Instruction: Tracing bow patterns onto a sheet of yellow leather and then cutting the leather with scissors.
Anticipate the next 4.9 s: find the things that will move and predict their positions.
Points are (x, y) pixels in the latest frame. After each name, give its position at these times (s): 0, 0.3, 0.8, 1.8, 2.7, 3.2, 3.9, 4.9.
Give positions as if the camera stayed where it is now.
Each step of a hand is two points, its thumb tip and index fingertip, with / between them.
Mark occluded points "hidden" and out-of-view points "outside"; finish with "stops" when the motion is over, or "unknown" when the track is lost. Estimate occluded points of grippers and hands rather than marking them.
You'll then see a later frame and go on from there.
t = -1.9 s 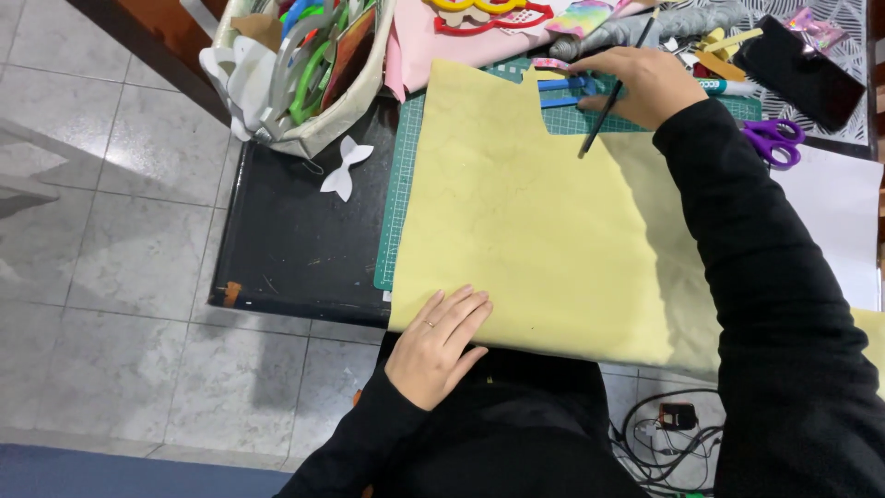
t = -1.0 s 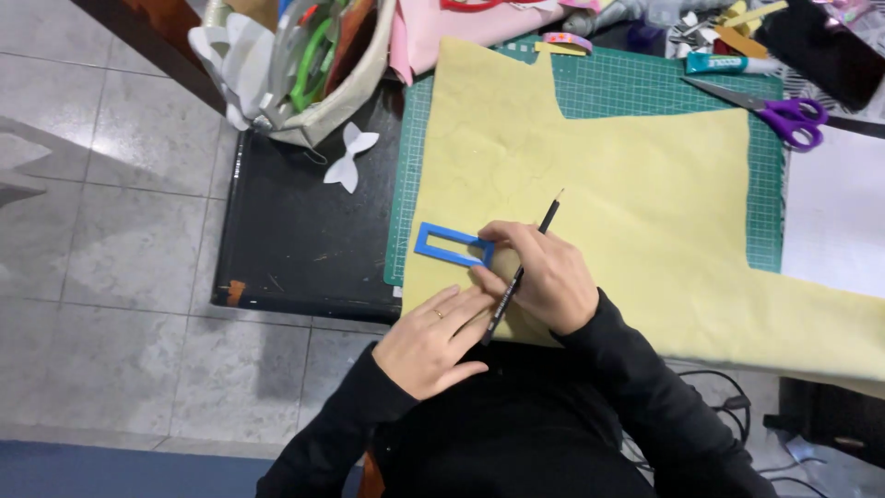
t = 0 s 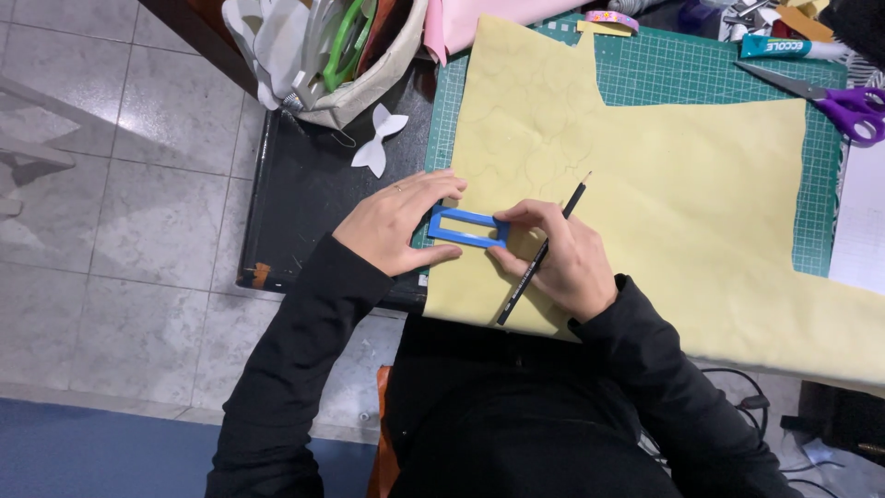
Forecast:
black pencil: (543, 249) (543, 250) (544, 247) (539, 246) (540, 244) (591, 233) (511, 242) (523, 225)
left hand: (464, 255)/(461, 193) (461, 248)/(459, 200) (463, 245)/(459, 202) (463, 245)/(459, 201) (464, 240)/(454, 211) stops
right hand: (497, 247)/(513, 211) (497, 245)/(513, 211) (497, 244)/(515, 211) (494, 244)/(512, 211) (495, 246)/(508, 213) (527, 226)/(560, 209) (472, 232)/(480, 229) (473, 223)/(494, 222)

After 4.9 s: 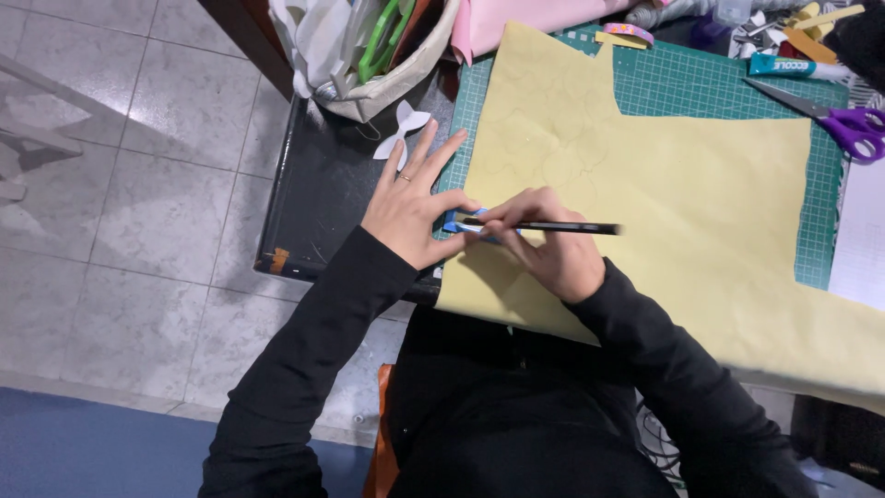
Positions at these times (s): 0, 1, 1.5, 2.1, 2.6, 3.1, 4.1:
blue rectangular template: (476, 224) (536, 199) (478, 231) (479, 233) (479, 233) (480, 233) (468, 235)
black pencil: (541, 225) (620, 228) (559, 240) (560, 241) (560, 241) (560, 238) (529, 238)
left hand: (477, 234)/(472, 208) (469, 292)/(475, 167) (478, 258)/(472, 197) (478, 251)/(473, 207) (478, 245)/(473, 212) (476, 244)/(468, 214) (474, 244)/(466, 219)
right hand: (491, 222)/(512, 222) (556, 232)/(578, 200) (507, 250)/(516, 223) (507, 252)/(515, 225) (508, 252)/(515, 224) (508, 253)/(516, 224) (488, 226)/(509, 227)

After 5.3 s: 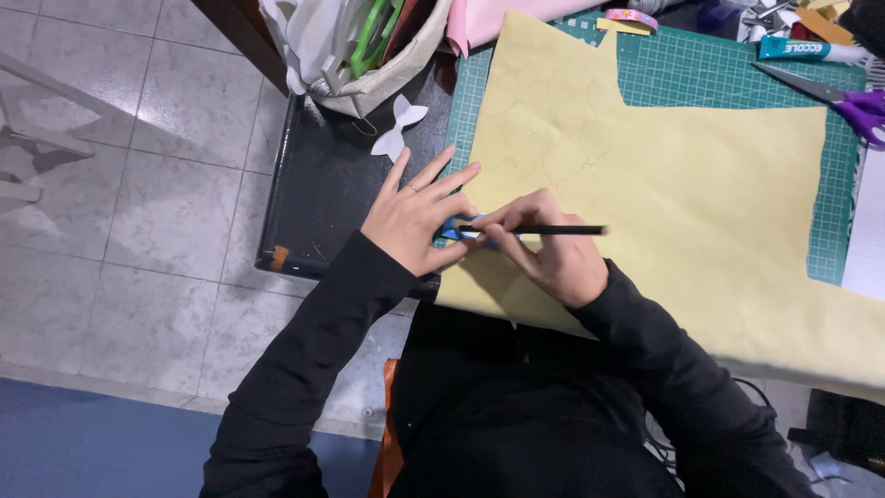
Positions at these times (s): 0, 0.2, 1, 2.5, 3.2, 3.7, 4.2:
blue rectangular template: (470, 231) (481, 229) (594, 196) (532, 253) stops
black pencil: (532, 230) (660, 219) (668, 228) (599, 266) stops
left hand: (471, 242)/(464, 215) (478, 239)/(464, 214) (477, 263)/(475, 171) (518, 263)/(516, 231) stops
right hand: (494, 226)/(514, 225) (612, 196)/(631, 179) (611, 231)/(635, 196) (556, 269)/(568, 241) stops

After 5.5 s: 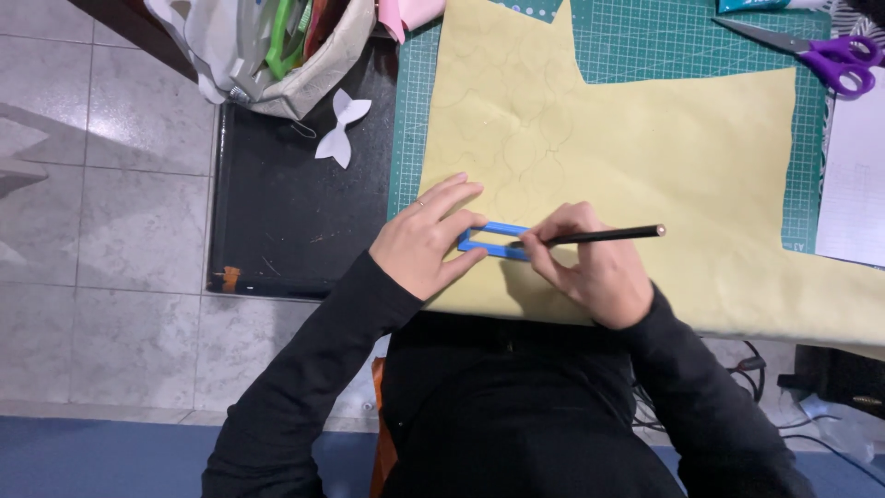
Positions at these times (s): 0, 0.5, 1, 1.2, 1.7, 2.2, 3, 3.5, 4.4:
blue rectangular template: (498, 239) (500, 242) (490, 242) (493, 241) (500, 243) (497, 240) (610, 181) (562, 212) (448, 242)
black pencil: (588, 237) (595, 259) (553, 260) (561, 264) (591, 267) (616, 249) (672, 234) (635, 260) (517, 256)
left hand: (486, 250)/(479, 223) (486, 252)/(480, 224) (483, 255)/(482, 225) (484, 252)/(481, 224) (484, 253)/(478, 224) (485, 253)/(477, 221) (443, 275)/(434, 197) (453, 276)/(437, 195) (454, 273)/(438, 211)
right hand: (529, 236)/(550, 231) (545, 255)/(552, 251) (500, 245)/(516, 246) (508, 245)/(520, 248) (543, 257)/(552, 253) (584, 220)/(563, 207) (627, 217)/(653, 183) (581, 241)/(601, 210) (475, 258)/(481, 228)

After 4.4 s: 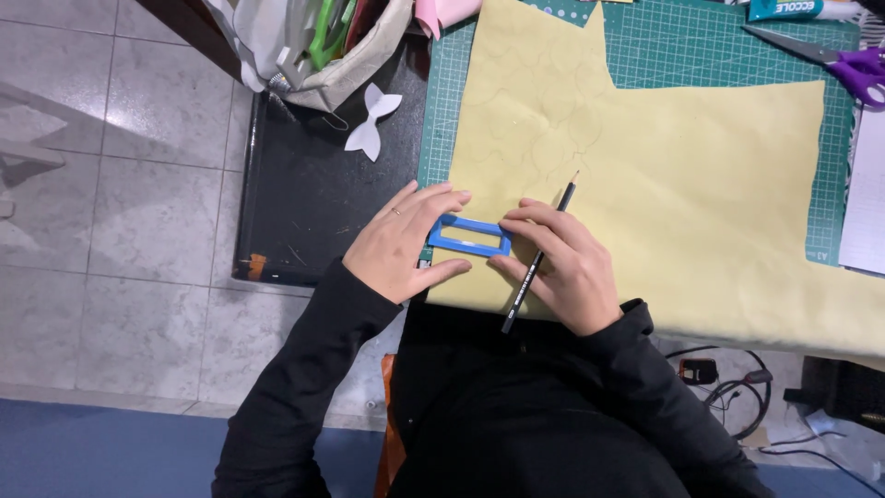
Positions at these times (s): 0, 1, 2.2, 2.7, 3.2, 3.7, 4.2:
blue rectangular template: (470, 237) (467, 237) (468, 237) (467, 238) (469, 239) (470, 240) (446, 242)
black pencil: (539, 253) (540, 252) (541, 250) (540, 250) (542, 250) (620, 248) (518, 257)
left hand: (475, 267)/(462, 205) (473, 262)/(461, 207) (472, 254)/(468, 213) (471, 252)/(472, 214) (472, 252)/(465, 221) (472, 251)/(462, 220) (461, 254)/(461, 227)
right hand: (496, 254)/(504, 223) (495, 255)/(503, 224) (495, 253)/(503, 223) (495, 254)/(502, 224) (495, 253)/(502, 221) (545, 249)/(569, 243) (463, 241)/(488, 238)

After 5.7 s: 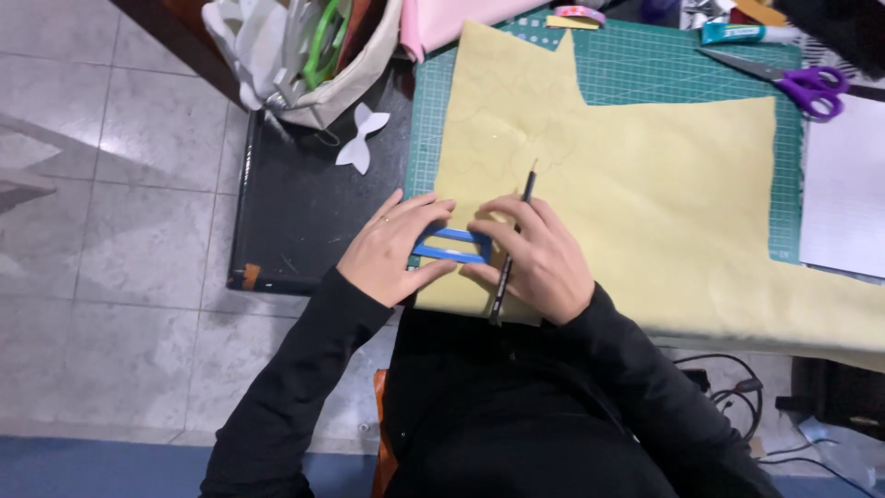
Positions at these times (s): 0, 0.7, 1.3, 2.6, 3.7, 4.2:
blue rectangular template: (452, 245) (641, 46) (646, 56) (646, 56) (646, 56) hidden
black pencil: (514, 242) (658, 84) (666, 39) (666, 39) (666, 39) hidden
purple-handled scissors: (779, 77) (779, 77) (777, 77) (672, 407) hidden hidden
yellow leather sheet: (603, 216) (603, 216) (603, 216) (573, 257) (615, 262) (653, 207)
left hand: (460, 267)/(450, 214) (458, 249)/(438, 175) (451, 238)/(439, 178) (436, 243)/(407, 163) (323, 391)/(304, 331) (472, 334)/(465, 311)
right hand: (465, 255)/(474, 222) (625, 71)/(653, 57) (802, 89)/(803, 64) (711, 398)/(678, 393) (784, 295)/(766, 291) unknown

